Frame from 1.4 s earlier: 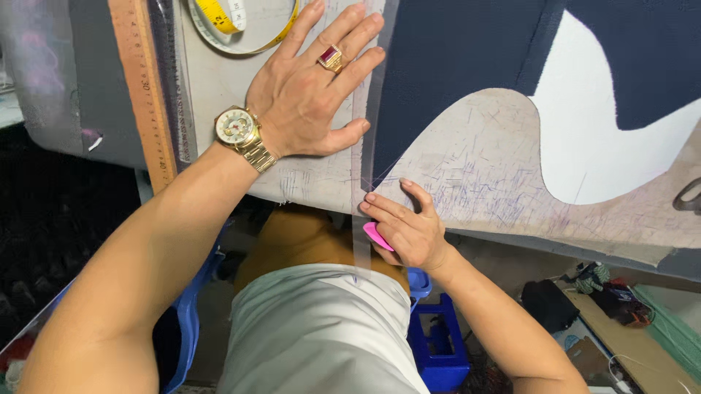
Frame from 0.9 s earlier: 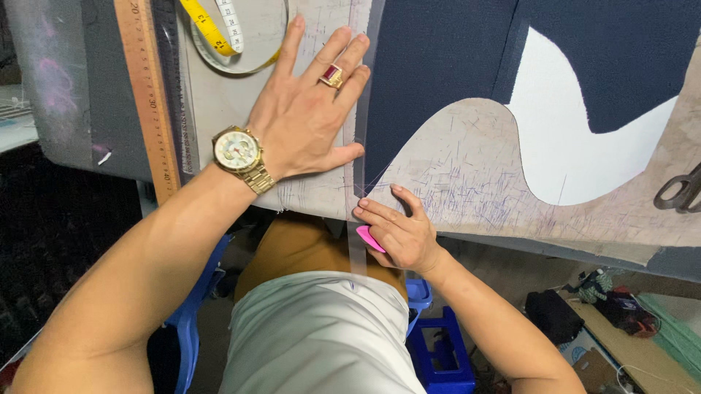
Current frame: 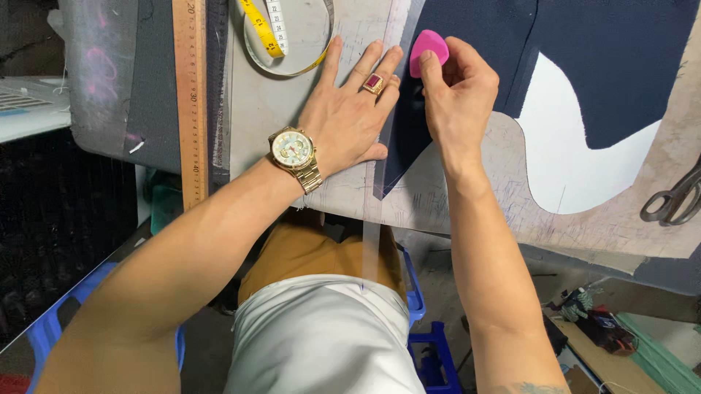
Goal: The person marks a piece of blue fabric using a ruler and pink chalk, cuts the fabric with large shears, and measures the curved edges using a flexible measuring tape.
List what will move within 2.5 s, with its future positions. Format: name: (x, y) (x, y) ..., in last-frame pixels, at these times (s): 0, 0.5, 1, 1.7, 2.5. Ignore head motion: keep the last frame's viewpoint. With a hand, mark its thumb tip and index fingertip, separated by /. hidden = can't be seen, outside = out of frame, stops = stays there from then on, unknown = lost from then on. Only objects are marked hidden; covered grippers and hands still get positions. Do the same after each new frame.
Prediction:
pink tailor's chalk: (427, 51) (411, 94) (388, 194) (412, 96) (404, 222)
left hand: (384, 156)/(394, 77) (384, 155)/(397, 74) (387, 156)/(384, 112) (379, 184)/(386, 102) (378, 185)/(382, 105)
right hand: (427, 52)/(428, 53) (409, 99)/(410, 101) (389, 200)/(395, 205) (413, 102)/(422, 92) (403, 232)/(407, 222)

